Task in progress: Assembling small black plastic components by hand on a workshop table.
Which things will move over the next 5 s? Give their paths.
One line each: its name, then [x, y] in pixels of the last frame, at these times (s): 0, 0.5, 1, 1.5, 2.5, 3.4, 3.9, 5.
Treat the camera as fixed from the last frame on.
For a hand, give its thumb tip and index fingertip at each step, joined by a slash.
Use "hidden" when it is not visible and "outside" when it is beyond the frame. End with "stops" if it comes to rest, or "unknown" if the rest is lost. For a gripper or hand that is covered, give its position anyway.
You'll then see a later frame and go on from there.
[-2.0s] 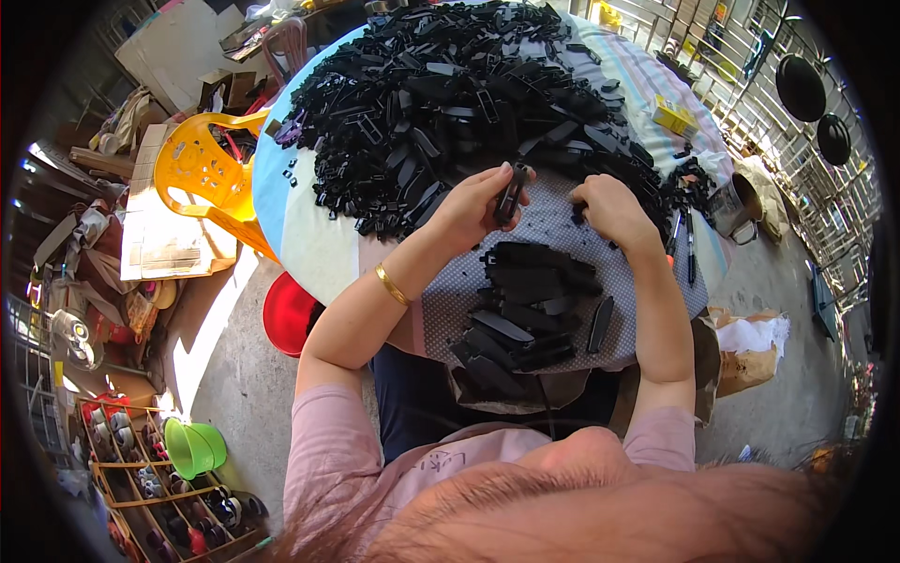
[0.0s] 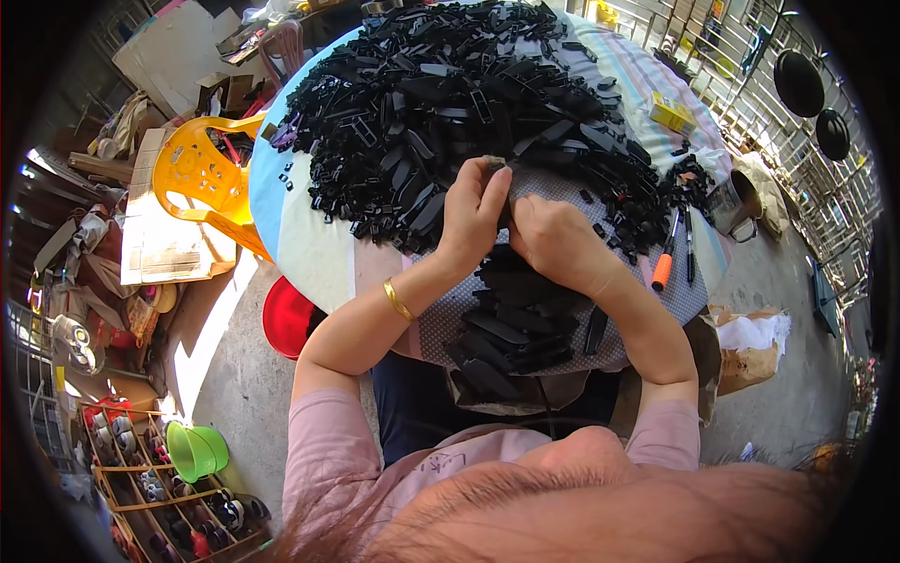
bunch of black plastic shells: [516, 324] [516, 324] [519, 316] [534, 339] hidden hidden hidden hidden
small bunch of black plastic shells: hidden hidden hidden hidden [524, 280] [524, 280] [503, 345] hidden
brown paper sack: [517, 393] [517, 393] [517, 393] [517, 393] [503, 404] [514, 398] stops
left hand: [504, 173]/[500, 170] [512, 171]/[508, 173] [542, 266]/[536, 236] [533, 370]/[533, 308] [482, 407]/[484, 398] [483, 469]/[493, 449] [497, 381]/[503, 305] [497, 448]/[516, 432]
right hand: [511, 229]/[522, 223] [583, 184]/[568, 181] [531, 356]/[561, 277] [534, 387]/[569, 336] [536, 407]/[534, 392] [605, 369]/[603, 353] [497, 377]/[503, 321] [629, 250]/[652, 221]

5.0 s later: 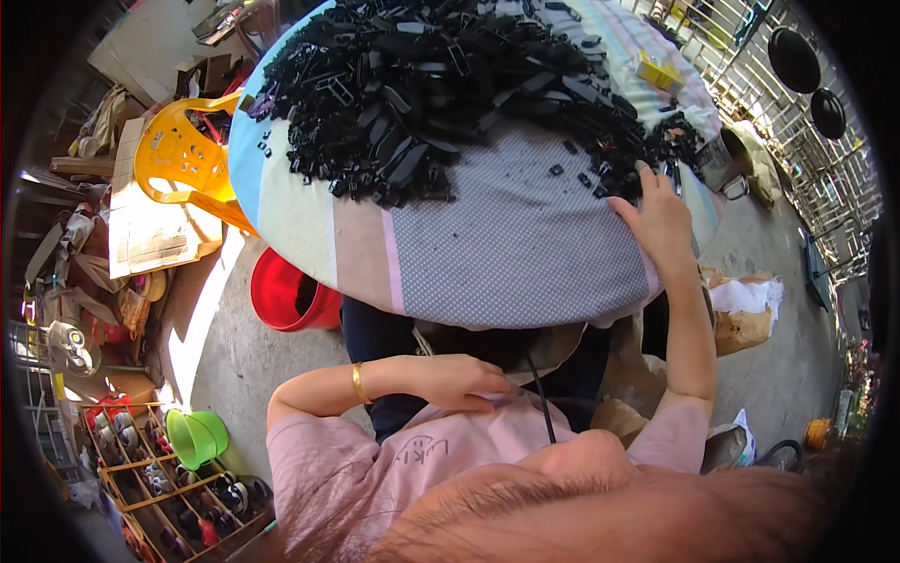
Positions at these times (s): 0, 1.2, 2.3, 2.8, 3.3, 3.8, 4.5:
long black plastic shell: hidden [500, 114] [492, 155] [508, 160] [508, 165] [490, 147] [512, 164]
left hand: [488, 405]/[506, 387] [499, 128]/[493, 105] [481, 120]/[503, 137] [499, 135]/[512, 136] [510, 147]/[500, 143] [481, 123]/[485, 128] [502, 138]/[521, 146]
right hand: [617, 199]/[640, 171] [537, 155]/[521, 137] [518, 150]/[513, 144] [523, 145]/[530, 145] [516, 183]/[525, 178] [532, 171]/[529, 152] [553, 148]/[558, 141]

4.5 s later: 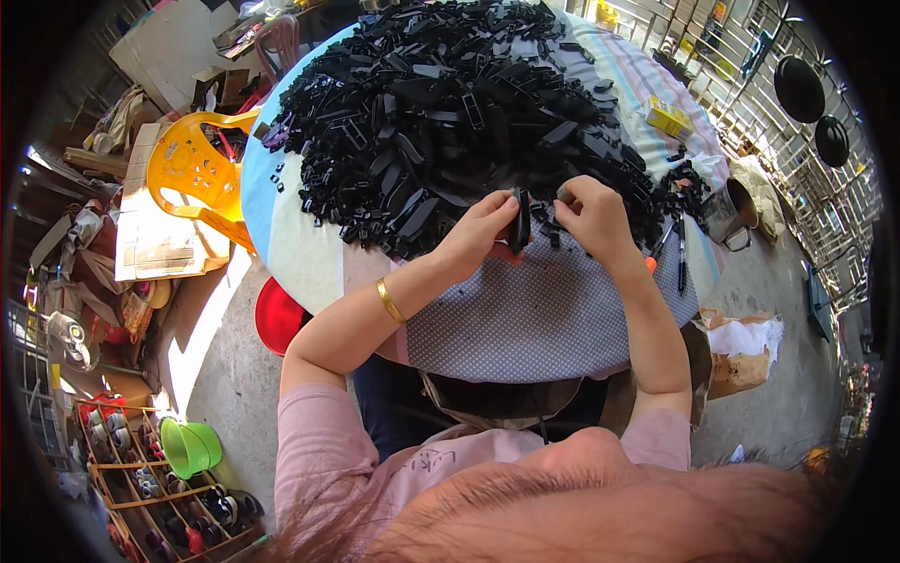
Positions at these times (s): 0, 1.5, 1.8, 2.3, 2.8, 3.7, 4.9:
long black plastic shell: [519, 221] [512, 221] [514, 225] [546, 310] [541, 333] stops
long black plastic shell: hidden hidden hidden hidden [511, 190] [504, 194] [506, 209]
left hand: [511, 195]/[529, 202] [518, 203]/[523, 214] [521, 201]/[537, 190] [545, 319]/[549, 297] [511, 193]/[516, 177] [497, 179]/[516, 188] [503, 185]/[513, 205]
right hand: [560, 205]/[565, 198] [525, 227]/[538, 222] [529, 219]/[526, 207] [564, 175]/[551, 157] [526, 201]/[516, 193] [546, 188]/[538, 175] [527, 213]/[534, 197]

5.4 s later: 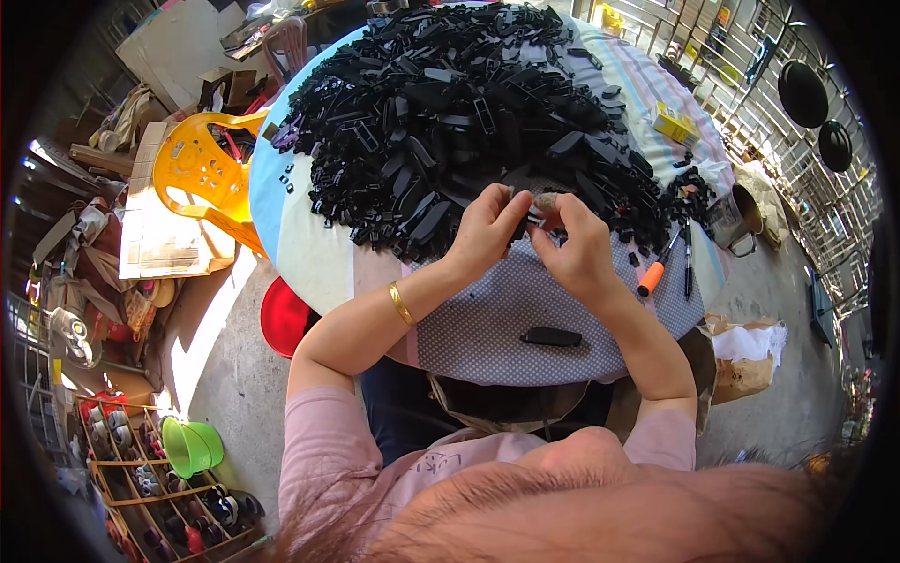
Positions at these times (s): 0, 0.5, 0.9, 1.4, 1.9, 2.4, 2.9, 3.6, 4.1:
long black plastic shell: [516, 221] [514, 224] [521, 216] [527, 224] [528, 227] [528, 219] [530, 223] [536, 251] [536, 311]
left hand: [524, 197]/[520, 208] [526, 205]/[515, 206] [513, 188]/[530, 210] [520, 198]/[539, 214] [532, 212]/[538, 211] [522, 209]/[520, 208] [529, 221]/[522, 226] [548, 242]/[551, 246] [541, 256]/[554, 226]
right hand: [534, 227]/[540, 210] [523, 247]/[531, 241] [574, 205]/[576, 196] [567, 197]/[573, 196] [547, 213]/[551, 205] [538, 219]/[547, 220] [536, 235]/[542, 233] [565, 196]/[565, 178] [559, 203]/[565, 175]

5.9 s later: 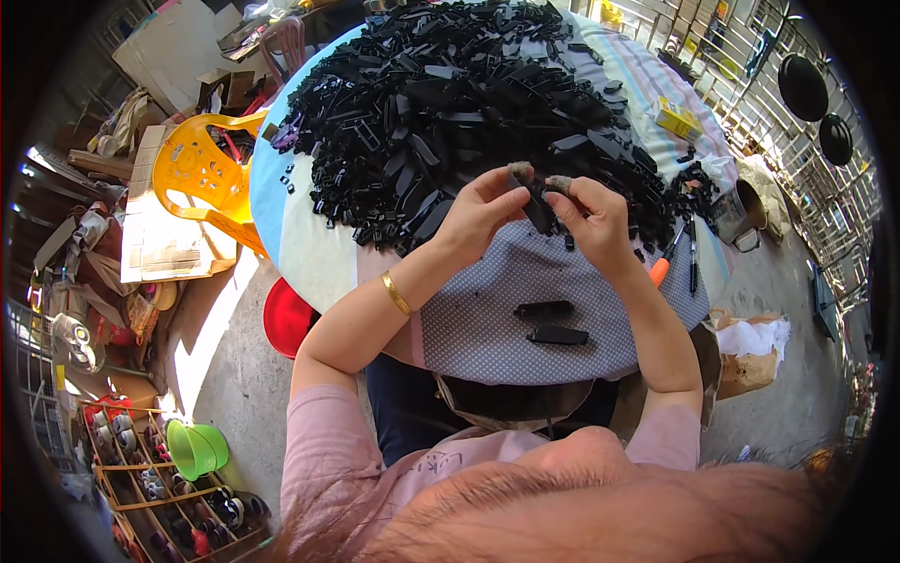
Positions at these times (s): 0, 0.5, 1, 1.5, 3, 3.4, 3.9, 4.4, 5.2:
long black plastic shell: [536, 205] [521, 217] [513, 220] [517, 215] [528, 225] [524, 233] [522, 217] [523, 229] [562, 291]
left hand: [524, 195]/[525, 169] [518, 186]/[531, 172] [518, 198]/[513, 177] [513, 184]/[532, 188] [524, 200]/[533, 216] [533, 205]/[541, 224] [520, 187]/[538, 208] [526, 197]/[540, 211] [538, 246]/[543, 208]
right hand: [551, 198]/[553, 189] [539, 221]/[545, 213] [519, 250]/[531, 244] [587, 204]/[583, 193] [538, 223]/[543, 221] [540, 234]/[542, 230] [538, 225]/[546, 217] [541, 217]/[539, 203] [552, 216]/[552, 216]

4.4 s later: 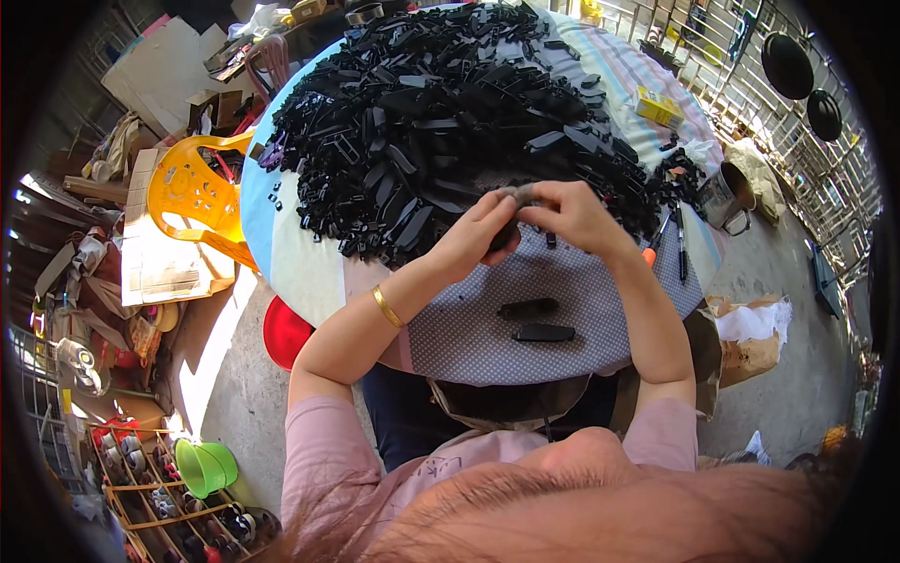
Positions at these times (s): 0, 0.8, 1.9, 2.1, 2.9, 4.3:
long black plastic shell: [505, 229] [548, 289] stops
long black plastic shell: hidden [526, 224] [511, 216] [508, 218] [505, 220] [511, 230]
left hand: [506, 198]/[521, 210] [521, 246]/[524, 207] [511, 211]/[511, 206] [505, 203]/[512, 217] [504, 200]/[503, 218] [509, 212]/[508, 227]
right hand: [523, 216]/[520, 202] [533, 215]/[535, 215] [527, 215]/[535, 215] [527, 207]/[535, 208] [528, 217]/[537, 218] [526, 234]/[527, 232]

